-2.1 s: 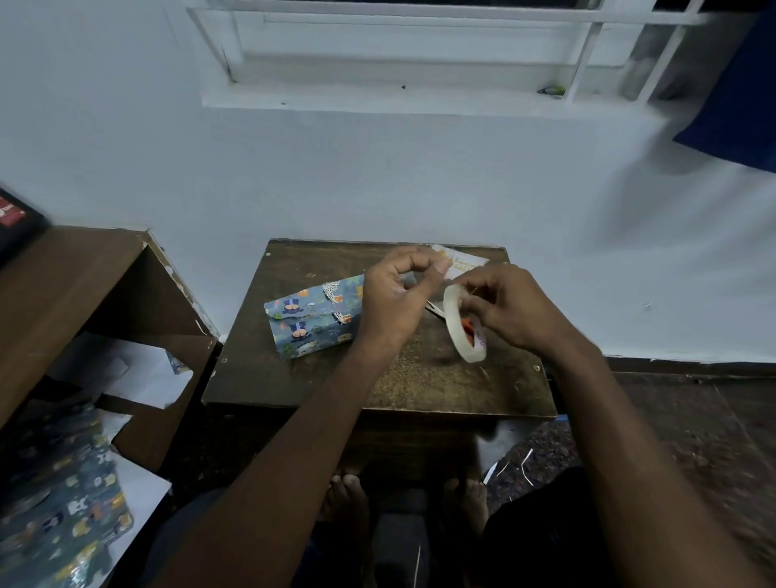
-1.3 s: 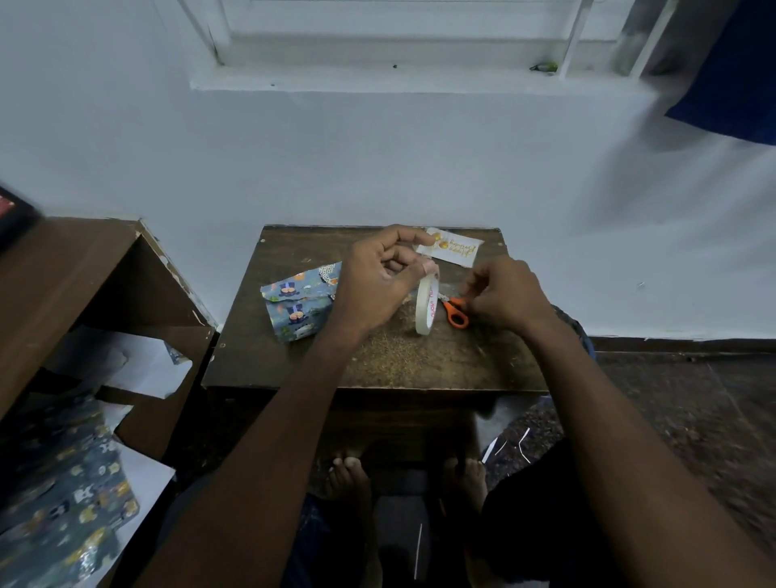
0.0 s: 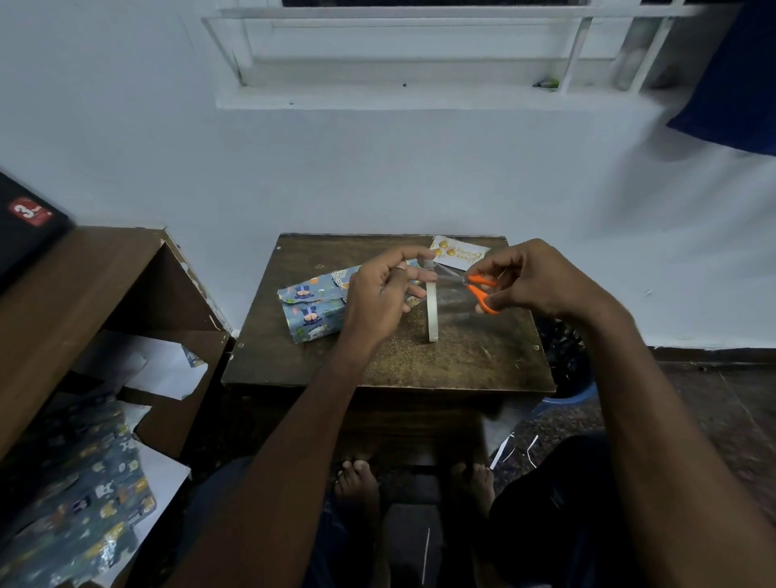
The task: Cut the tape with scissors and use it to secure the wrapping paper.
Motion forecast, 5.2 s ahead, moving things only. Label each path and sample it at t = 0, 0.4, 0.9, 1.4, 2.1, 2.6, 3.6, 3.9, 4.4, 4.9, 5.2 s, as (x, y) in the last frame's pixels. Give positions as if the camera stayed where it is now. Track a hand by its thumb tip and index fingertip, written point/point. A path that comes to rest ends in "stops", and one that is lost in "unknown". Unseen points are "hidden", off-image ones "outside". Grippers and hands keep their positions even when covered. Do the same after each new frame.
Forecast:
roll of clear tape: (432, 312) (436, 311) (436, 311) (435, 310) (432, 318) (440, 323) (467, 295) (459, 306) (484, 298) stops
orange-handled scissors: (473, 285) (469, 280) (466, 278) (469, 276) (469, 311) stops
box wrapped in blue patterned paper: (327, 303) (327, 303) (327, 303) (327, 303) (327, 303) (327, 303) (327, 303) (351, 294) (353, 288) stops
left hand: (396, 266)/(426, 254) (403, 265)/(434, 253) (402, 264)/(434, 253) (404, 260)/(434, 247) (443, 290)/(422, 233) (447, 298)/(435, 241) (406, 287)/(395, 229) (401, 309)/(373, 236) (396, 309)/(374, 230) (401, 300)/(386, 240) (399, 300)/(393, 262)
right hand: (490, 309)/(469, 279) (483, 301)/(462, 272) (482, 295)/(460, 270) (482, 289)/(462, 266) (475, 313)/(476, 309) (443, 308)/(426, 283) (469, 307)/(465, 291) (446, 303)/(468, 305) (393, 270)/(428, 257) (390, 275)/(432, 260) (389, 278)/(429, 258)

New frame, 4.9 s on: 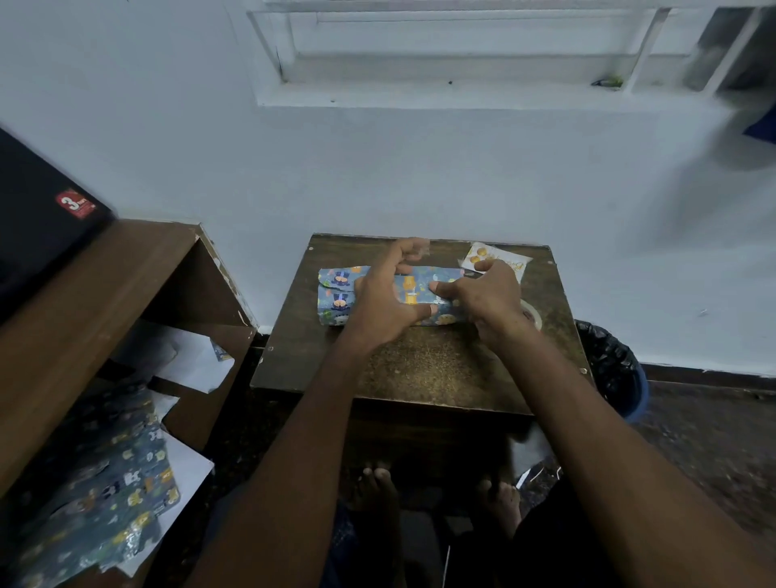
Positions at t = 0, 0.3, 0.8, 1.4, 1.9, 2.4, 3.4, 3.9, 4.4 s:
roll of clear tape: (529, 315) (529, 315) (529, 315) (529, 315) (529, 315) (529, 315) (508, 303) (511, 293) (502, 310)
left hand: (439, 312)/(426, 248) (436, 312)/(431, 271) (434, 318)/(433, 284) (424, 298)/(433, 286) (428, 287)/(426, 276) (416, 282)/(427, 270) (487, 296)/(489, 284) (497, 287)/(493, 279) (491, 274)/(489, 272)
right hand: (427, 284)/(472, 269) (426, 287)/(468, 267) (432, 293)/(461, 269) (424, 299)/(455, 271) (432, 301)/(458, 271) (452, 274)/(471, 252) (517, 318)/(517, 311) (513, 308)/(517, 293) (499, 308)/(496, 292)

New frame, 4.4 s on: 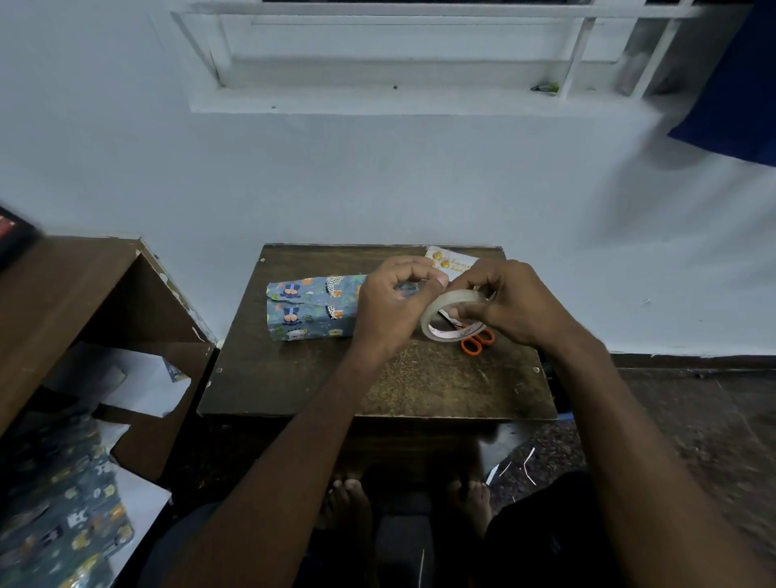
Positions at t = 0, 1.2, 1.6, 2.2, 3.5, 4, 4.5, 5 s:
roll of clear tape: (453, 316) (442, 329) (447, 330) (431, 324) (428, 319) stops
orange-handled scissors: (469, 335) (469, 335) (469, 335) (462, 332) (476, 296) (467, 293) (465, 290) (472, 283)
left hand: (441, 280)/(440, 279) (423, 266)/(425, 265) (435, 291)/(433, 269) (433, 285)/(439, 266) (402, 270)/(438, 263) (402, 272)/(438, 260) (402, 269)/(436, 259) (407, 265)/(415, 229)
right hand: (451, 315)/(447, 299) (435, 304)/(425, 299) (443, 303)/(437, 303) (475, 343)/(468, 329) (488, 320)/(475, 295) (480, 316)/(460, 284) (474, 308)/(459, 281) (480, 299)/(467, 274)

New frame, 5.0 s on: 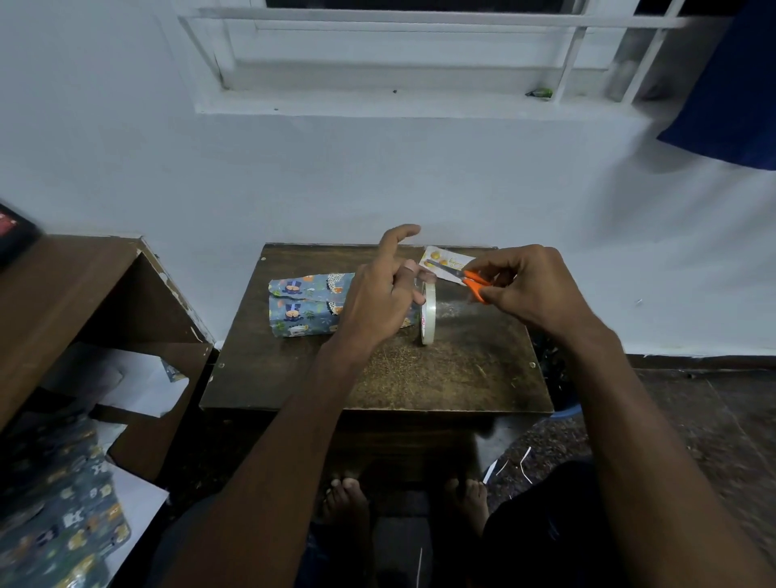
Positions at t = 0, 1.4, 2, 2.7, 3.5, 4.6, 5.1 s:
roll of clear tape: (428, 313) (449, 305) (455, 302) (457, 314) stops
orange-handled scissors: (470, 279) (472, 328) stops
box wrapped in blue patterned paper: (326, 304) (326, 304) (326, 304) (326, 304) (302, 309) stops
left hand: (407, 261)/(415, 227) (446, 271)/(408, 233) (404, 280)/(418, 253) (349, 290)/(368, 272) (292, 308)/(299, 277) (298, 311)/(320, 294) (317, 300)/(321, 290)
right hand: (477, 295)/(465, 271) (453, 297)/(448, 283) (456, 324)/(458, 311) (382, 287)/(394, 293) (352, 309)/(319, 302) stops

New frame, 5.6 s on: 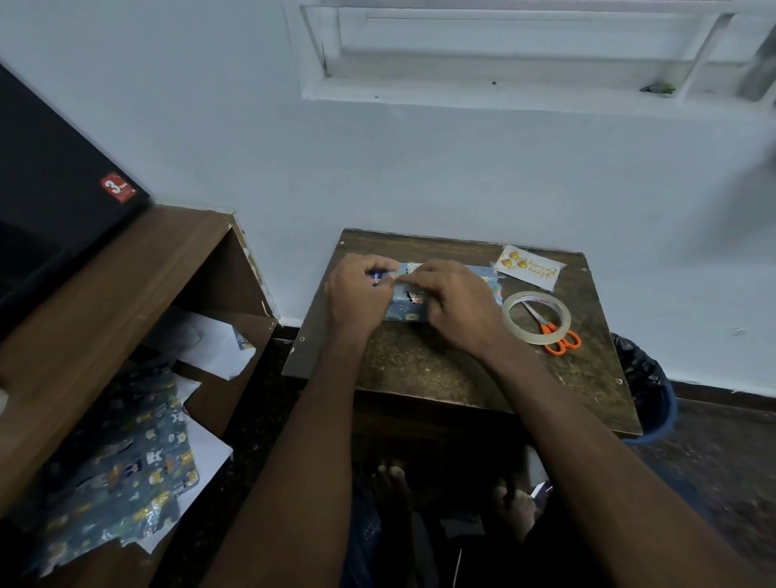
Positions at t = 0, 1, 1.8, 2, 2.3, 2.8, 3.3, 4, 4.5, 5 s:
roll of clear tape: (536, 318) (536, 318) (536, 318) (536, 318) (536, 318) (536, 318) (538, 318) (531, 304) (537, 307) (504, 313)
box wrapped in blue patterned paper: (411, 292) (422, 291) (410, 280) (418, 276) (433, 268) (448, 281) (441, 277) (444, 285) (439, 266) (439, 266)
left hand: (389, 275)/(395, 265) (378, 277)/(346, 265) (370, 282)/(365, 285) (380, 265)/(382, 288) (392, 266)/(405, 268) (421, 262)/(431, 254) (425, 276)/(425, 258) (459, 291)/(469, 270) (512, 310)/(512, 295) (495, 292)/(501, 290)
right hand: (437, 299)/(403, 284) (462, 275)/(502, 267) (425, 289)/(467, 251) (416, 290)/(440, 253) (456, 260)/(449, 247) (460, 304)/(466, 259) (545, 297)/(557, 303) (554, 295)/(561, 304) (540, 294)/(546, 300) (518, 277)/(513, 297)

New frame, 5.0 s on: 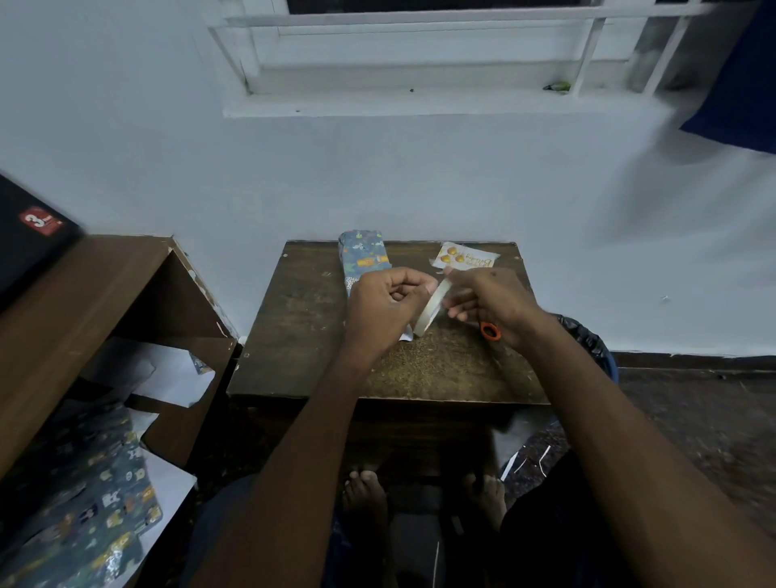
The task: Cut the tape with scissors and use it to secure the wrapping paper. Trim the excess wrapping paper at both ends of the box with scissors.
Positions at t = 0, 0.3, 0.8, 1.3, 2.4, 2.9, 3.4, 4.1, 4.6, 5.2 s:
orange-handled scissors: (489, 327) (489, 327) (489, 327) (485, 322) (468, 350) (456, 360) (460, 318) (460, 321) (455, 325) (457, 309)
box wrapped in blue patterned paper: (366, 267) (366, 267) (366, 267) (371, 283) (359, 304) (346, 309) (344, 309) (336, 343) (333, 371) (345, 348)
left hand: (425, 287)/(430, 285) (441, 302)/(448, 293) (411, 289)/(420, 282) (376, 297)/(396, 289) (365, 331)/(387, 284) (376, 343)/(366, 283) (398, 341)/(358, 277) (384, 366)/(383, 289) (373, 408)/(373, 308) (392, 368)/(391, 294)
right hand: (446, 271)/(446, 290) (441, 282)/(442, 284) (458, 275)/(446, 272) (497, 313)/(489, 307) (489, 348)/(487, 344) (485, 361)/(479, 338) (461, 337)/(457, 325) (448, 336)/(448, 323) (440, 337)/(438, 326) (431, 316)/(436, 304)

